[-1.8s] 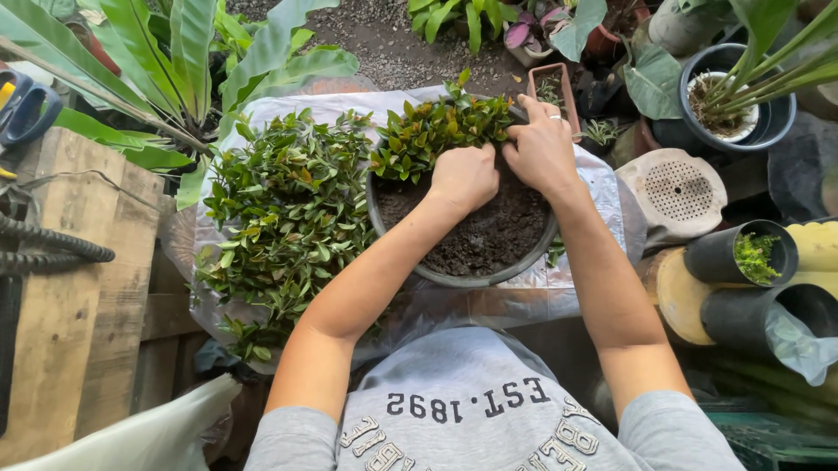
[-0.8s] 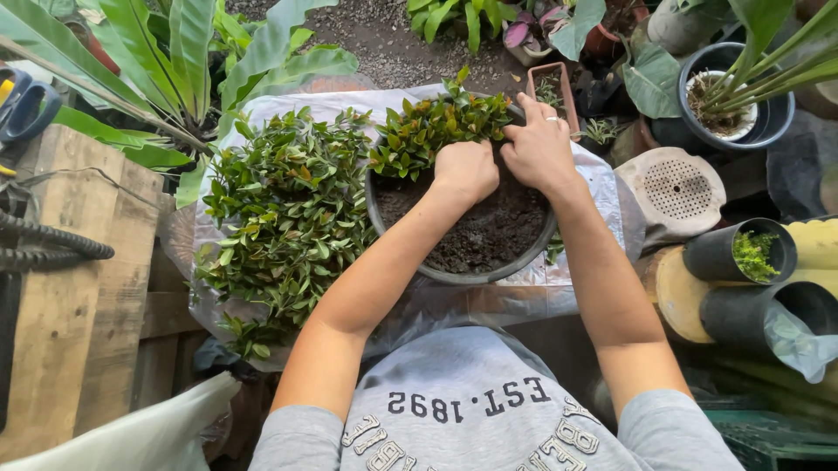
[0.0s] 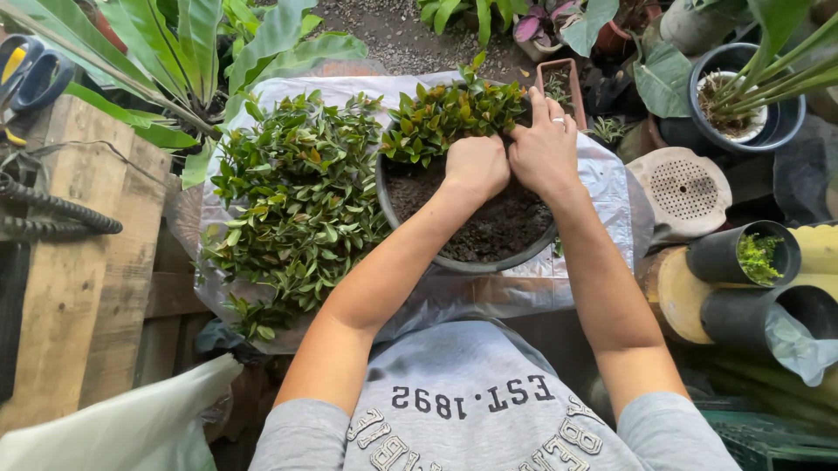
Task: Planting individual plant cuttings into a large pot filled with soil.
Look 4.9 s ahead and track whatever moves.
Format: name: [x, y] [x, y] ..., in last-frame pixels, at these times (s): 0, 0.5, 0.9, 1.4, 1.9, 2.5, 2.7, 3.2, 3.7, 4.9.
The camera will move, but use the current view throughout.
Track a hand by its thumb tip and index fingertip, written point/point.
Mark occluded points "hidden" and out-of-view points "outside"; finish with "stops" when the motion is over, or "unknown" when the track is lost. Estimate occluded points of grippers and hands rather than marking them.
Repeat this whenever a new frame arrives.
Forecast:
small green leafy cutting: hidden hidden hidden [341, 230] [424, 174] [441, 181] [436, 172] [430, 158] [452, 175] [474, 164]
left hand: [498, 153]/[491, 153] [499, 186]/[497, 182] [364, 227]/[359, 227] [314, 239]/[317, 229] [427, 237]/[428, 225] [447, 201]/[439, 190] [441, 183]/[443, 181] [427, 166]/[430, 167] [460, 189]/[464, 179] [475, 186]/[476, 176]
right hand: [516, 144]/[514, 135] [515, 151]/[513, 138] [477, 199]/[479, 186] [456, 211]/[453, 197] [443, 214]/[437, 204] [452, 216]/[451, 207] [452, 218]/[452, 209] [482, 208]/[482, 201] [469, 198]/[475, 183] [595, 210]/[598, 204]

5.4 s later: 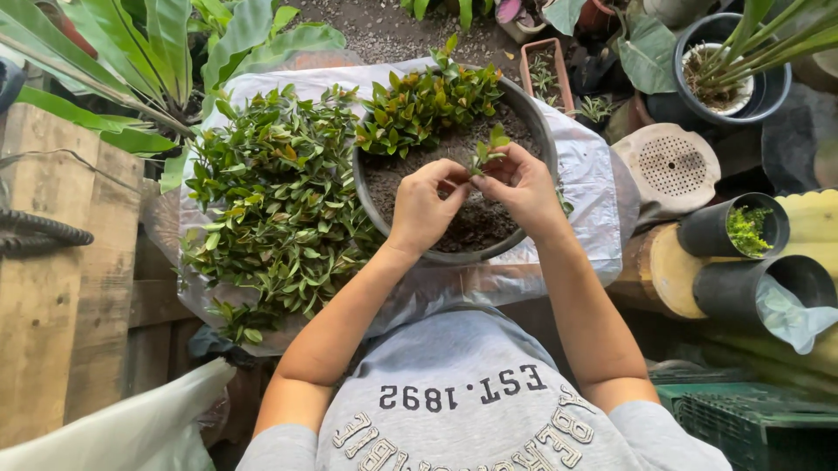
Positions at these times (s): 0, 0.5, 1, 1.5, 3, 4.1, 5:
small green leafy cutting: [488, 152] [514, 119] [488, 92] [488, 88] [490, 103] stops
left hand: [470, 185]/[467, 175] [456, 160]/[467, 141] [451, 147]/[462, 114] [452, 150]/[462, 118] [465, 152]/[459, 152] [466, 146]/[463, 146] [471, 152]/[469, 150]
right hand: [479, 179]/[483, 161] [500, 123]/[499, 117] [489, 105]/[492, 97] [491, 105]/[496, 98] [497, 136]/[490, 128] stops

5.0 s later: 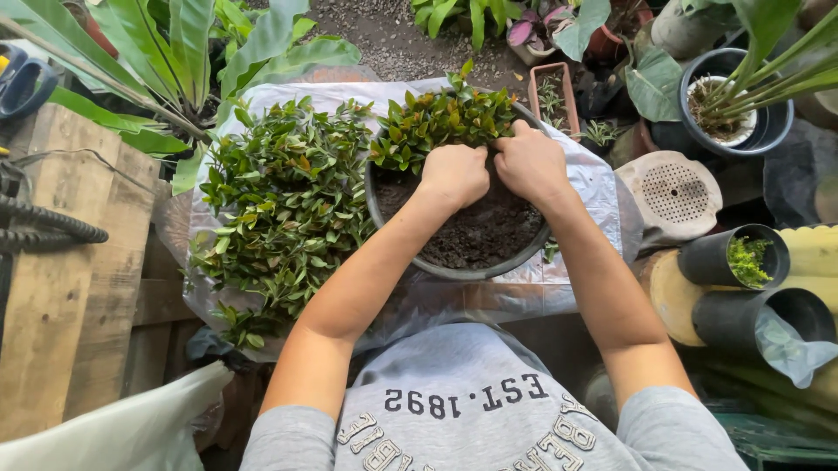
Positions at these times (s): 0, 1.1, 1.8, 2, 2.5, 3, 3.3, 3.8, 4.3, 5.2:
yellow-green leafy cutting: hidden hidden [325, 200] [375, 184] [416, 165] [417, 159] [409, 154] [419, 160] [441, 168] [501, 191]
left hand: [478, 168]/[477, 166] [288, 238]/[281, 220] [326, 202]/[323, 196] [355, 188]/[352, 179] [435, 179]/[432, 152] [442, 164]/[440, 168] [425, 154]/[429, 151] [442, 166]/[447, 160] [465, 179]/[466, 174] [478, 212]/[483, 172]
right hand: [501, 155]/[497, 150] [421, 191]/[410, 179] [391, 216]/[384, 209] [400, 218]/[397, 212] [444, 195]/[450, 180] [469, 187]/[474, 183] [462, 194]/[454, 180] [468, 195]/[471, 199] [581, 238]/[578, 228] [492, 209]/[503, 188]

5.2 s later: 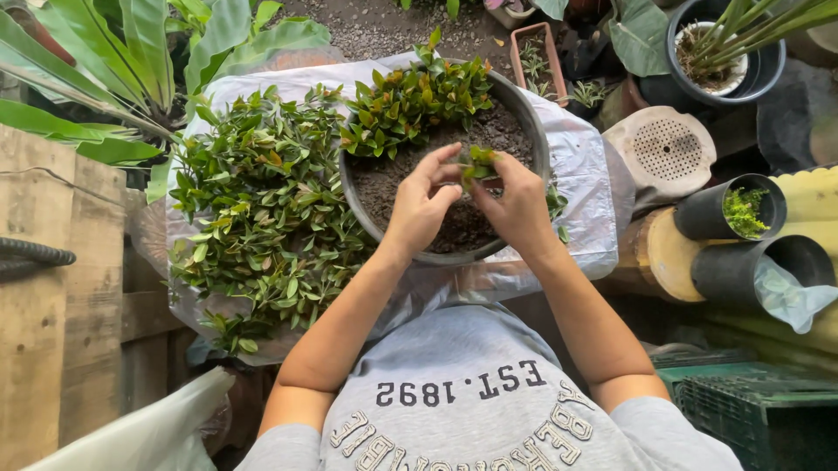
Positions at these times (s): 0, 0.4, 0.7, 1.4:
yellow-green leafy cutting: [478, 165] [518, 129] [480, 99] [466, 83]
left hand: [457, 189]/[459, 148] [436, 180]/[443, 154] [437, 150]/[445, 130] [433, 144]/[439, 115]
right hand: [471, 185]/[480, 162] [500, 141]/[502, 136] [463, 113]/[468, 103] [452, 107]/[463, 93]

